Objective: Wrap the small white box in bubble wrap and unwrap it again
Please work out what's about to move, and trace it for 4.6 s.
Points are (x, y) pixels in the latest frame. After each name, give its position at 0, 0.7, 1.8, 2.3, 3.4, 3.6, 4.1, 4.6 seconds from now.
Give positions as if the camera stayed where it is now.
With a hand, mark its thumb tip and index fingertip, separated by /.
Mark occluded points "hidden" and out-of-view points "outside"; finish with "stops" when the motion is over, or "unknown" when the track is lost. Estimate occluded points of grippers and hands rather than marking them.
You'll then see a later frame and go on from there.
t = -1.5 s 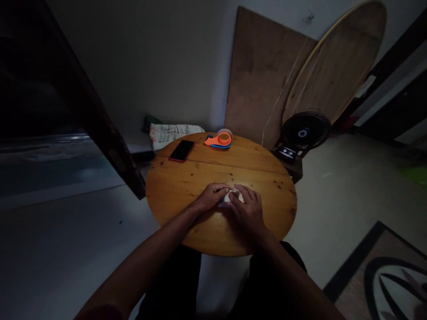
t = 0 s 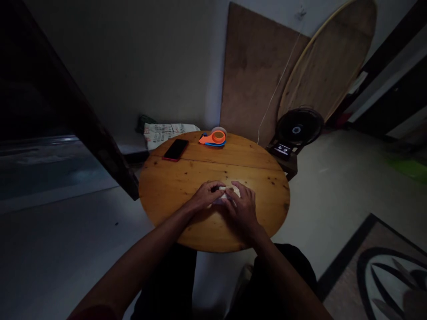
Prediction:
left hand: (225, 191)/(228, 188) (226, 191)/(225, 187) (217, 186)/(215, 174) (215, 183)/(211, 176) (225, 193)/(223, 177) (224, 193)/(223, 177) (223, 192)/(222, 179) (200, 176)/(203, 176)

